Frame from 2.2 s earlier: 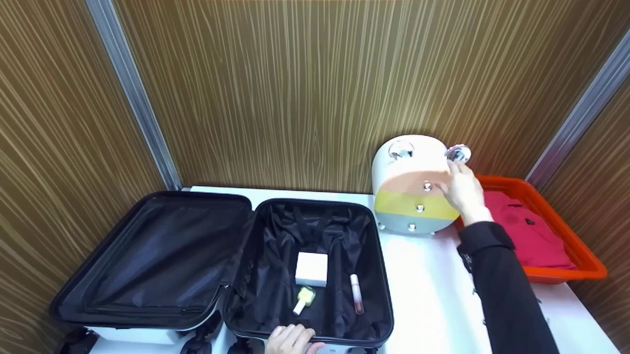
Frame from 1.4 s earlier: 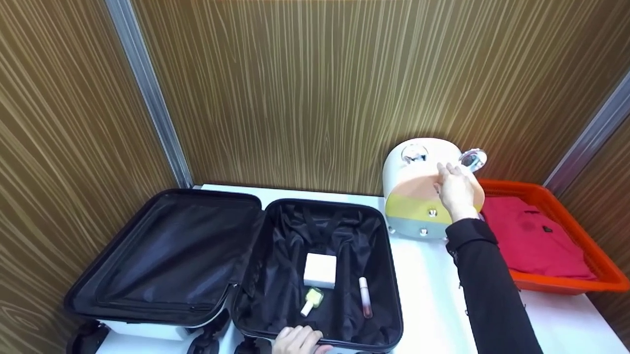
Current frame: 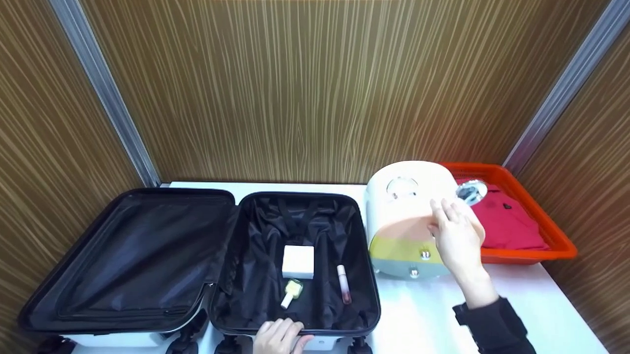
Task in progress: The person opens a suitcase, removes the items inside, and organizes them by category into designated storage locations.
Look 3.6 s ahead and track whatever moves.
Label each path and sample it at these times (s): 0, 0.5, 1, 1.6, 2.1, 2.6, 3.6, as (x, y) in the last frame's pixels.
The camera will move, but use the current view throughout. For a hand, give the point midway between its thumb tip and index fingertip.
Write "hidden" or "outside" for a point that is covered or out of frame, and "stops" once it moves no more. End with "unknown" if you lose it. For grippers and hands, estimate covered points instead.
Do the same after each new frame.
peach drawer: (423, 229) (427, 242) (431, 243) (433, 244) (438, 249) (444, 258) (449, 273)
yellow drawer: (420, 251) (424, 264) stops
gray-green drawer: (411, 269) (416, 282) (417, 284) (417, 284) (417, 284) (417, 284) hidden
small white box: (298, 262) (298, 262) (298, 262) (298, 262) (298, 262) (303, 262) (324, 243)
left hand: (311, 327) (312, 326) (315, 328) (302, 327) (302, 259) (299, 258) (317, 242)
right hand: (435, 211) (439, 224) (455, 238) (445, 243) (448, 256) (458, 279) (468, 307)

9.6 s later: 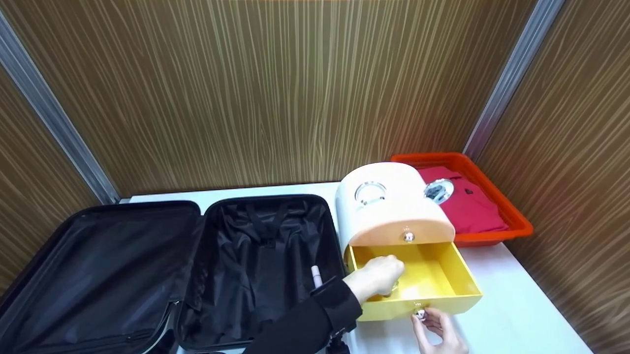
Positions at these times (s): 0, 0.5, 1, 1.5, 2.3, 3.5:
yellow drawer: (413, 282) (413, 282) (413, 280) (407, 269) (400, 259) (397, 254)
yellow-green nail polish bottle: (393, 288) (387, 292) (376, 274) (376, 274) hidden hidden
left hand: (394, 281) (391, 282) (355, 260) (330, 274) (327, 285) (326, 287)
right hand: (423, 312) (423, 312) (422, 304) (414, 282) (405, 262) (401, 262)

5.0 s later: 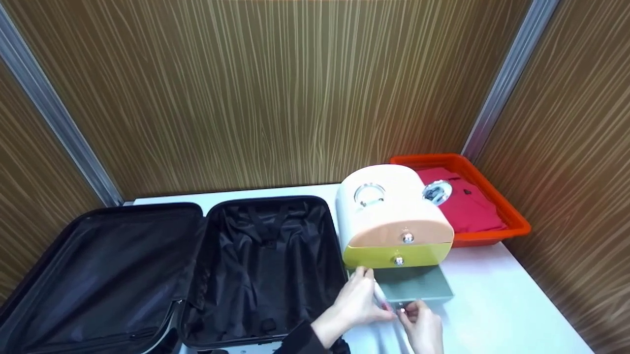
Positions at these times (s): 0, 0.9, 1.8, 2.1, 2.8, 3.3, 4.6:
gray-green drawer: (404, 288) (407, 298) (405, 296) (403, 292) (394, 279) (389, 275) (385, 276)
pink lip gloss tube: (382, 297) hidden (394, 291) (394, 291) hidden hidden hidden
left hand: (389, 293) (391, 301) (387, 299) (359, 305) (323, 330) (323, 330) (260, 334)
right hand: (407, 308) (413, 332) (412, 324) (411, 314) (399, 284) (395, 275) (403, 217)

